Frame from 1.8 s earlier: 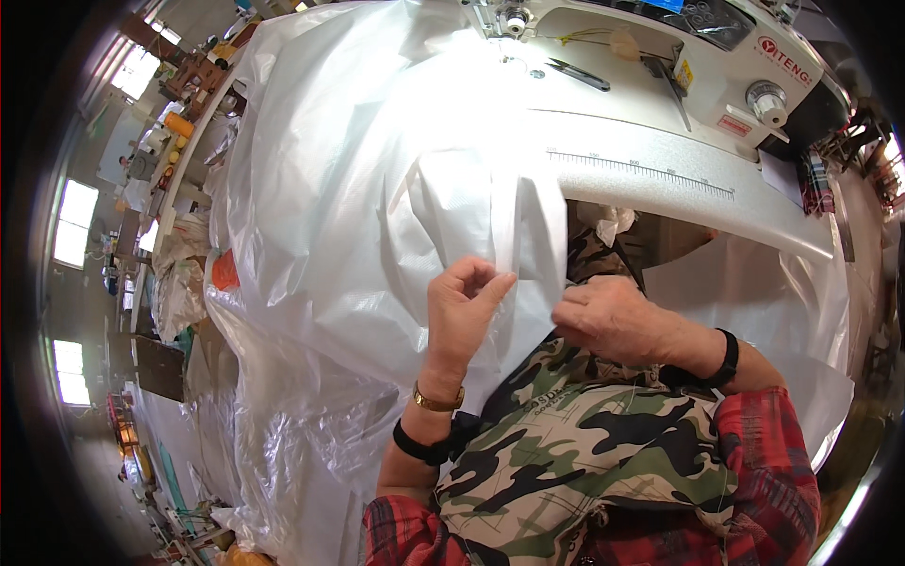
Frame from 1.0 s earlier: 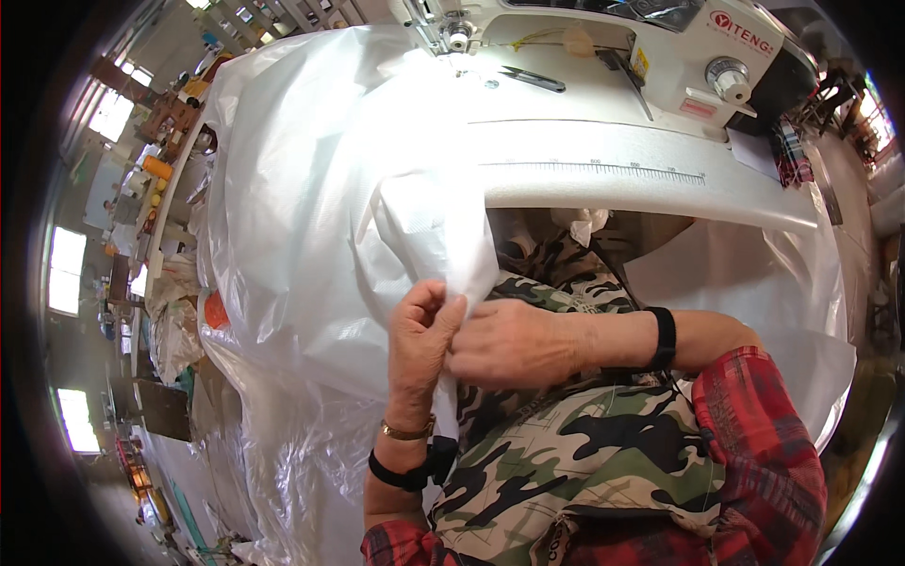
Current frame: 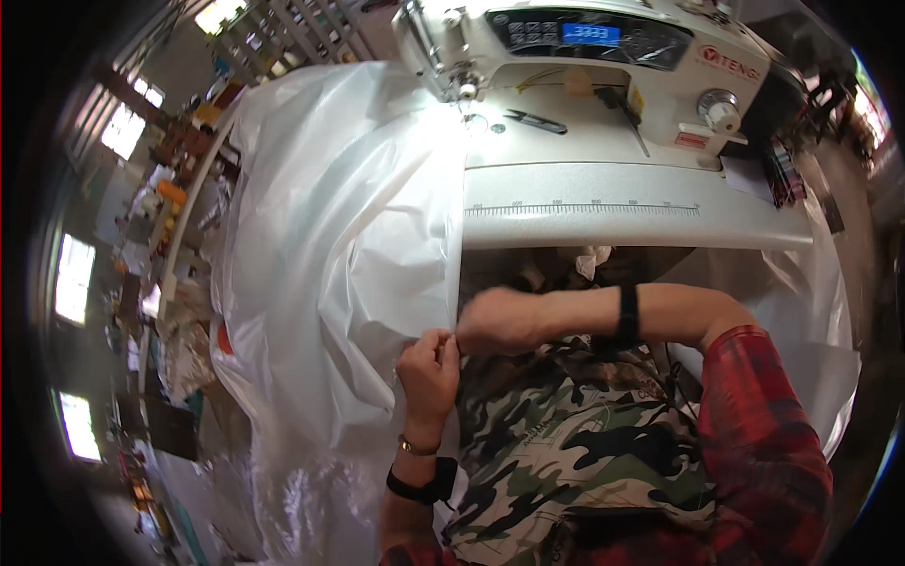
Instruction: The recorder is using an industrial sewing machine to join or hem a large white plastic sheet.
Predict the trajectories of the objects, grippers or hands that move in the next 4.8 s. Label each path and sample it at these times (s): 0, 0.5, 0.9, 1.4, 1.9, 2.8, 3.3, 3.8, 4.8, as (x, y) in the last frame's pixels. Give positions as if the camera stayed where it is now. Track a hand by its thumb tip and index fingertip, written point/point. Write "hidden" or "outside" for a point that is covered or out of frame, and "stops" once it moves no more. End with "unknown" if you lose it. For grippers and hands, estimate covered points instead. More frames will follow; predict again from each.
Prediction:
large white plastic sheet: (353, 255) (357, 296) (352, 301) (345, 306) (349, 300) (340, 220) (327, 209) stops
left hand: (447, 339)/(448, 340) (463, 340)/(467, 342) (472, 345)/(450, 310) (461, 336)/(455, 304) (469, 332)/(469, 312) (466, 282)/(457, 291) (461, 196)/(451, 203) (460, 197)/(457, 194) (458, 166)/(448, 145)
right hand: (476, 351)/(479, 339) (484, 329)/(473, 326) (476, 332)/(475, 321) (471, 289)/(476, 269) (476, 241)/(479, 207) (463, 208)/(466, 157) (469, 197)/(463, 161) (477, 168)/(466, 160) (482, 173)/(471, 162)

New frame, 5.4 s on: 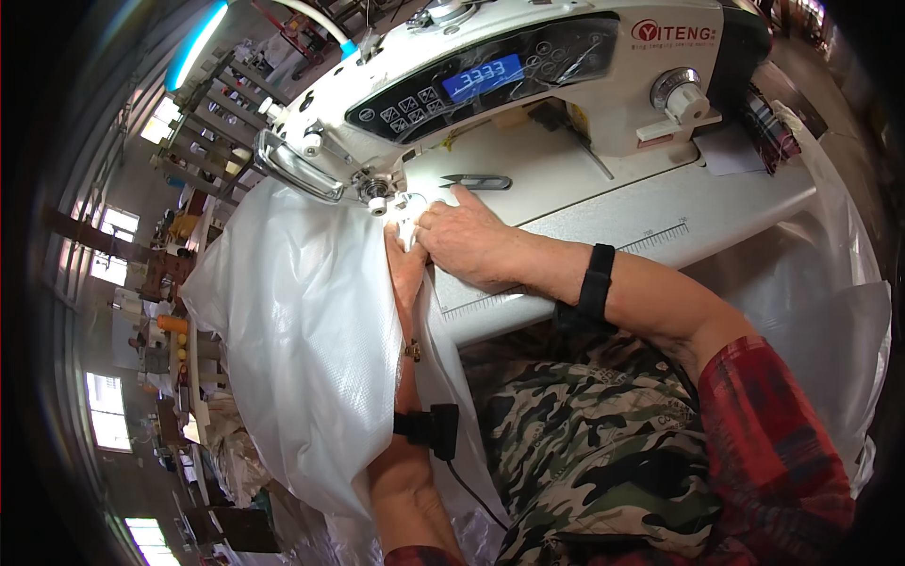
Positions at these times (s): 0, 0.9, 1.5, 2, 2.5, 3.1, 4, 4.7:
large white plastic sheet: (308, 340) (339, 361) (341, 336) (344, 401) (345, 406) (336, 413) (353, 431) (370, 443)
left hand: (424, 236)/(395, 220) (316, 484)/(294, 440) (303, 347)/(288, 345) (326, 468)/(308, 468) (502, 454)/(487, 431) (374, 449)/(338, 420) (482, 443)/(476, 420) (355, 495)/(349, 481)
right hand: (436, 247)/(431, 241) (435, 245)/(430, 224) (435, 266)/(427, 259) (440, 261)/(436, 257) (517, 423)/(500, 422) (475, 460)/(446, 457) (524, 443)/(518, 437) (561, 488)/(578, 471)

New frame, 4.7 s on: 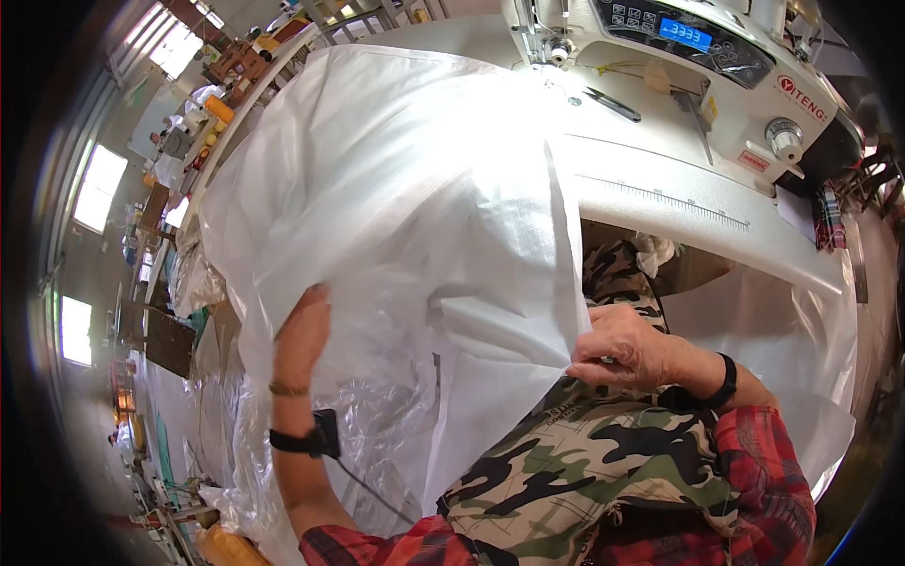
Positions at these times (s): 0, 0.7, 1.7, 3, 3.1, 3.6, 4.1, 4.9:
large white plastic sheet: (396, 248) (402, 220) (404, 198) (380, 229) (380, 231) (379, 242) (400, 259) (406, 233)
left hand: (325, 311)/(328, 294) (446, 288)/(437, 272) (359, 264)/(378, 231) (356, 171)/(391, 172) (370, 175)/(401, 177) (413, 337)/(402, 323) (339, 506)/(328, 502) (458, 253)/(452, 203)
right hand: (566, 375)/(588, 368) (573, 372)/(604, 365) (543, 320)/(549, 310) (461, 175)/(464, 186) (434, 190)/(431, 199) (503, 317)/(505, 336) (541, 332)/(547, 350) (531, 318)/(525, 333)

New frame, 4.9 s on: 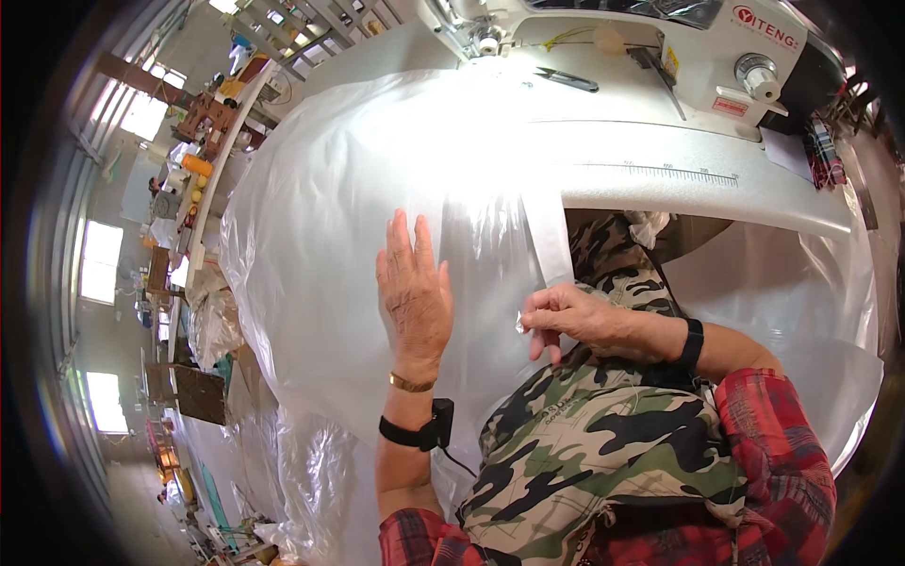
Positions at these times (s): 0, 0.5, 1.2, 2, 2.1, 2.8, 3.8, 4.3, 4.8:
large white plastic sheet: (382, 262) (388, 249) (390, 264) (396, 248) (398, 253) (398, 250) (398, 221) (384, 231) (387, 235)
left hand: (438, 268)/(420, 222) (396, 297)/(394, 274) (415, 313)/(392, 321) (461, 313)/(459, 322) (486, 328)/(481, 334) (504, 337)/(510, 328) (470, 312)/(466, 316) (432, 309)/(425, 313) (468, 310)/(466, 318)
right hand: (522, 320)/(521, 335) (519, 324)/(520, 339) (536, 325)/(541, 343) (531, 326)/(536, 344) (528, 329)/(534, 348) (522, 371)/(515, 361) (472, 287)/(466, 296) (490, 248)/(486, 214) (480, 311)/(484, 303)

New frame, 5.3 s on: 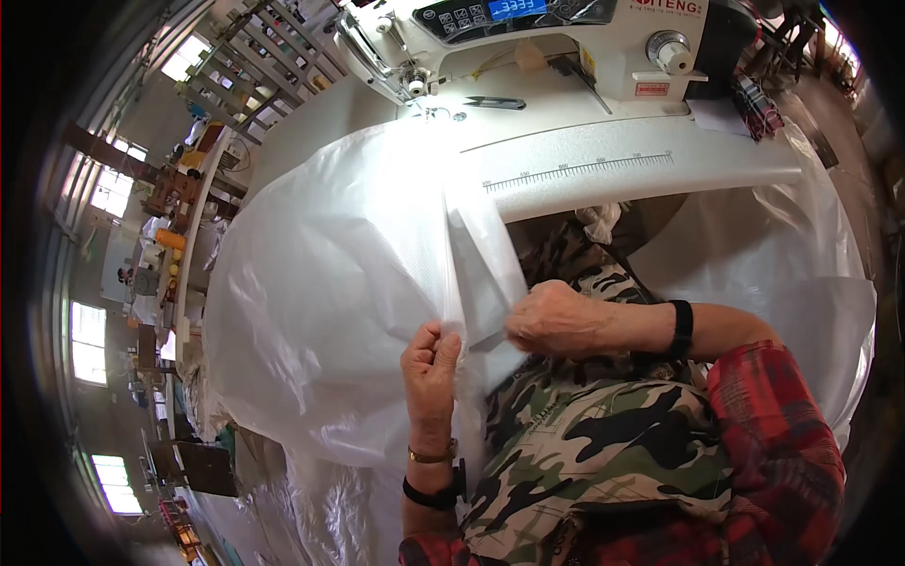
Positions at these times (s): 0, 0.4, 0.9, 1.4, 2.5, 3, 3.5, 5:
large white plastic sheet: (353, 297) (349, 287) (347, 275) (319, 258) (328, 307) (327, 311) (326, 316) (350, 306)
left hand: (455, 329)/(459, 336) (459, 332)/(466, 331) (420, 334)/(422, 339) (375, 314)/(371, 317) (453, 366)/(442, 323) (458, 364)/(441, 321) (459, 334)/(445, 321) (506, 326)/(500, 299)
right hand: (519, 333)/(525, 329) (476, 389)/(486, 378) (450, 346)/(445, 334) (333, 356)/(331, 350) (448, 162)/(443, 161) (442, 161)/(439, 161) (456, 230)/(442, 233) (457, 167)/(451, 139)

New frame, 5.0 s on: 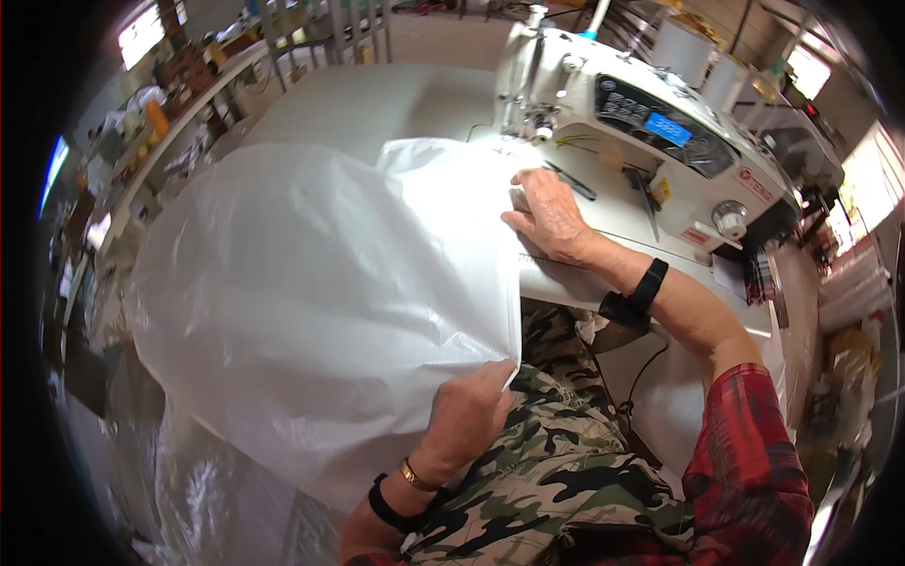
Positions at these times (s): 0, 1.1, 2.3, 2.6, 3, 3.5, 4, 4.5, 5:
large white plastic sheet: (339, 304) (351, 263) (340, 273) (339, 254) (325, 244) (322, 253) (330, 281) (363, 262) (406, 302)
left hand: (507, 393)/(511, 366) (473, 386)/(473, 365) (484, 348)/(484, 357) (474, 308)/(474, 316) (472, 231)/(471, 235) (482, 199)/(477, 189) (384, 232)/(377, 204) (380, 231)/(377, 201) (393, 251)/(377, 211)
right hand: (508, 217)/(516, 188) (491, 215)/(504, 193) (489, 221)/(495, 200) (487, 213)/(495, 188) (485, 215)/(489, 190) (499, 202)/(491, 187) (500, 217)/(501, 207) (452, 365)/(466, 385) (575, 345)/(585, 341)

